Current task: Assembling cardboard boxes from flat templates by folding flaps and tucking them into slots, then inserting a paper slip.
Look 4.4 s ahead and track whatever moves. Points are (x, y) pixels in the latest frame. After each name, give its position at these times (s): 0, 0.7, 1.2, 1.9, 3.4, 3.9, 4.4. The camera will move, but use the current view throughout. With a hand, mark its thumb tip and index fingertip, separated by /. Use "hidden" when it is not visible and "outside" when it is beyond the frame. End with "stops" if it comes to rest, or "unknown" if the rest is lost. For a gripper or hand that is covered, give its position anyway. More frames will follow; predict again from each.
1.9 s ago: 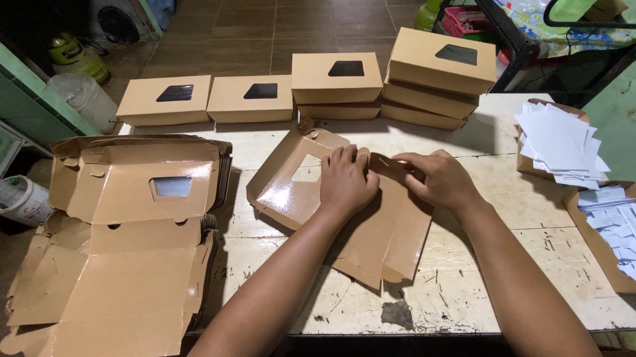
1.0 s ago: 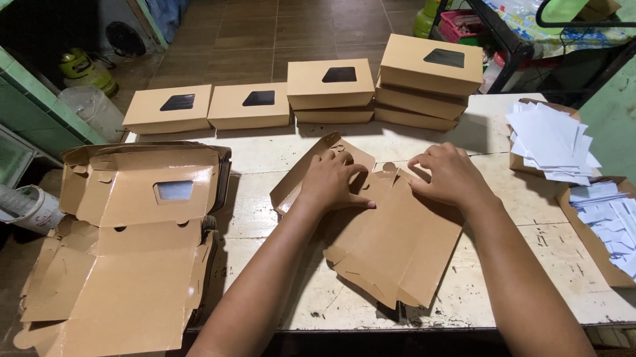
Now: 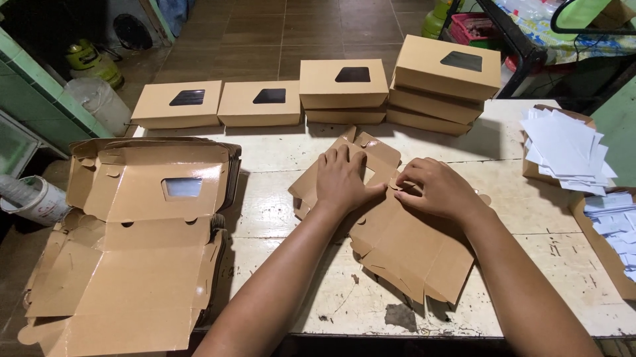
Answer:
brown cardboard box template with window: (388, 213) (397, 221) (398, 222) (398, 224) (399, 223) (374, 229) (384, 250)
left hand: (387, 185)/(363, 157) (364, 171)/(361, 164) (380, 187)/(368, 163) (376, 187)/(369, 138) (374, 183)/(371, 160) (366, 179)/(375, 162) (384, 208)/(394, 183)
right hand: (398, 196)/(400, 188) (423, 179)/(415, 165) (429, 183)/(416, 162) (400, 193)/(399, 184) (413, 172)/(406, 165) (452, 164)/(449, 171) (427, 165)/(424, 160)

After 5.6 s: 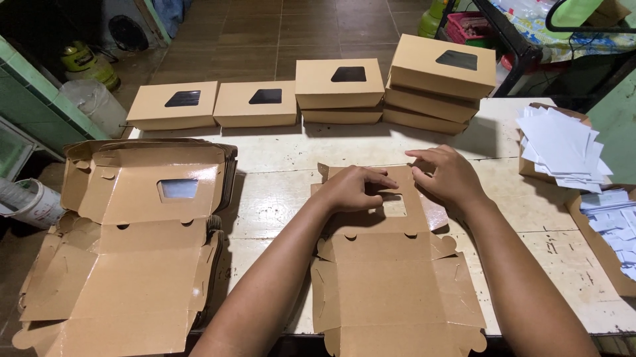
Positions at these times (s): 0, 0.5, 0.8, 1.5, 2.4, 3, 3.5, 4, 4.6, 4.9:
brown cardboard box template with window: (384, 250) (387, 249) (393, 246) (397, 243) (395, 243) (396, 246) (396, 246) (399, 252) stops
left hand: (379, 202)/(396, 187) (386, 201)/(398, 190) (382, 185)/(391, 173) (376, 180)/(374, 165) (358, 171)/(364, 161) (372, 184)/(366, 179) (373, 185)/(366, 179) (372, 172)/(368, 173) (360, 161)/(356, 147) (369, 172)/(373, 165)
right hand: (414, 171)/(409, 156) (415, 177)/(407, 165) (413, 180)/(414, 164) (422, 180)/(424, 164) (426, 181)/(422, 161) (418, 186)/(423, 188) (414, 202)/(418, 199) (417, 180)/(418, 178) (420, 179)/(423, 168) (420, 178)/(423, 169)

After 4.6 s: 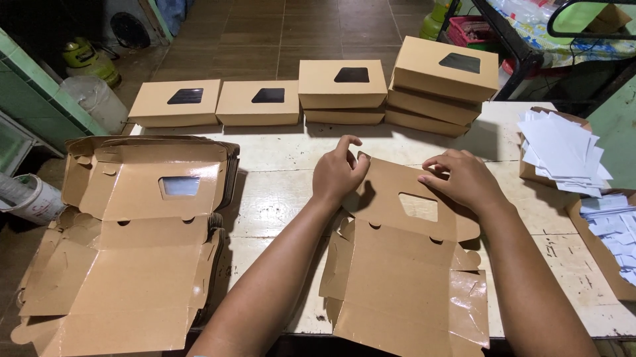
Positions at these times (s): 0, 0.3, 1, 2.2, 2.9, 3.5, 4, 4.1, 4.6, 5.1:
brown cardboard box template with window: (402, 248) (402, 248) (405, 249) (401, 237) (402, 237) (401, 232) (398, 229) (399, 228) (399, 224) (400, 222)
left hand: (362, 161)/(359, 147) (371, 172)/(375, 166) (382, 197)/(393, 174) (368, 187)/(373, 170) (379, 221)/(374, 205) (358, 194)/(366, 185) (356, 185)/(367, 172) (357, 180)/(361, 167) (367, 203)/(375, 186) (372, 226)/(372, 201)
right hand: (422, 180)/(425, 169) (422, 180)/(425, 170) (422, 180)/(425, 170) (409, 195)/(411, 170) (410, 192)/(412, 166) (417, 191)/(416, 165) (407, 203)/(405, 174) (409, 201)/(407, 173) (412, 198)/(412, 171) (412, 198)/(412, 171)

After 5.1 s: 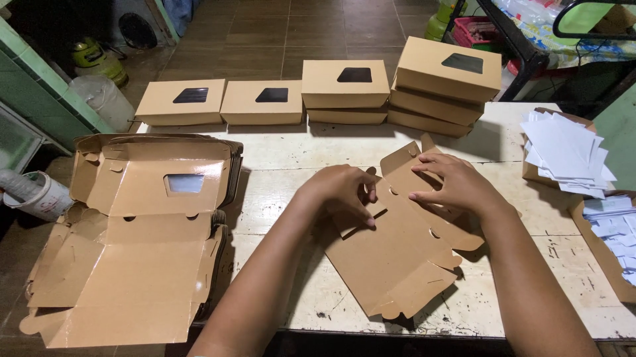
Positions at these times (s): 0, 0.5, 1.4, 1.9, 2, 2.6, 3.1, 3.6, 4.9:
brown cardboard box template with window: (401, 222) (405, 223) (410, 213) (411, 210) (408, 210) (400, 213) (411, 247) (395, 225) (374, 198)
left hand: (373, 226)/(373, 201) (373, 199)/(368, 190) (360, 186)/(360, 160) (370, 191)/(380, 174) (361, 180)/(371, 165) (344, 183)/(358, 152) (387, 197)/(400, 173) (370, 214)/(361, 188) (385, 220)/(359, 183)
right hand: (413, 198)/(414, 172) (419, 199)/(421, 175) (435, 187)/(446, 174) (435, 187)/(447, 175) (435, 187)/(446, 174) (434, 198)/(435, 179) (412, 214)/(397, 201) (429, 178)/(427, 175) (427, 165)/(436, 165)

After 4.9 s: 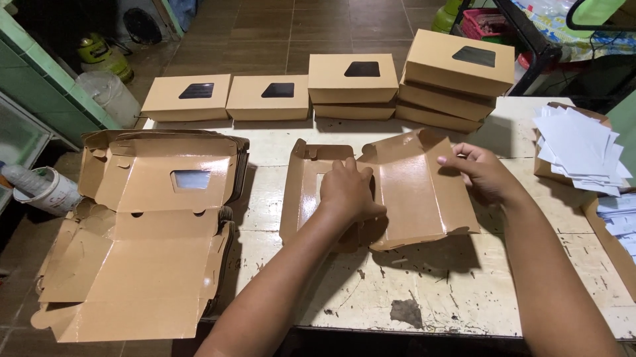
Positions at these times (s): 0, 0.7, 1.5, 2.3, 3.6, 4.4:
brown cardboard box template with window: (381, 193) (377, 194) (362, 187) (352, 184) stops
left hand: (391, 216)/(365, 178) (391, 215)/(363, 179) (390, 177)/(399, 126) (405, 177)/(412, 173) (410, 181)/(414, 181) (408, 180)/(418, 172)
right hand: (435, 160)/(444, 161) (468, 137)/(431, 131) (435, 148)/(433, 148) (451, 170)/(432, 167) (420, 179)/(424, 178) (412, 169)/(414, 179)

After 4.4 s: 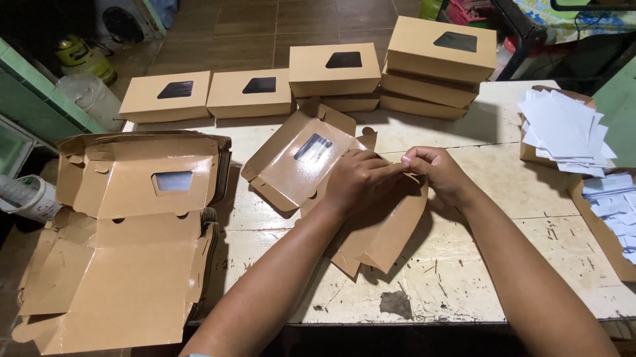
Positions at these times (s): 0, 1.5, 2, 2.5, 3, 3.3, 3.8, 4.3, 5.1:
brown cardboard box template with window: (338, 183) (350, 210) (351, 214) (354, 210) (351, 201) (345, 199) (333, 178) stops
left hand: (395, 173)/(405, 164) (360, 292)/(380, 239) (357, 289)/(373, 267) (359, 272)/(365, 265) (372, 260)/(374, 256) (372, 261)/(374, 255) (388, 205)/(392, 204) (385, 192)/(388, 191) (384, 192)/(389, 195)
right hand: (400, 162)/(402, 172) (421, 180)/(423, 166) (425, 180)/(422, 173) (415, 189)/(414, 192) (400, 268)/(396, 263) (400, 267)/(392, 258) (407, 207)/(401, 200) (419, 183)/(413, 185) (398, 198)/(401, 193)

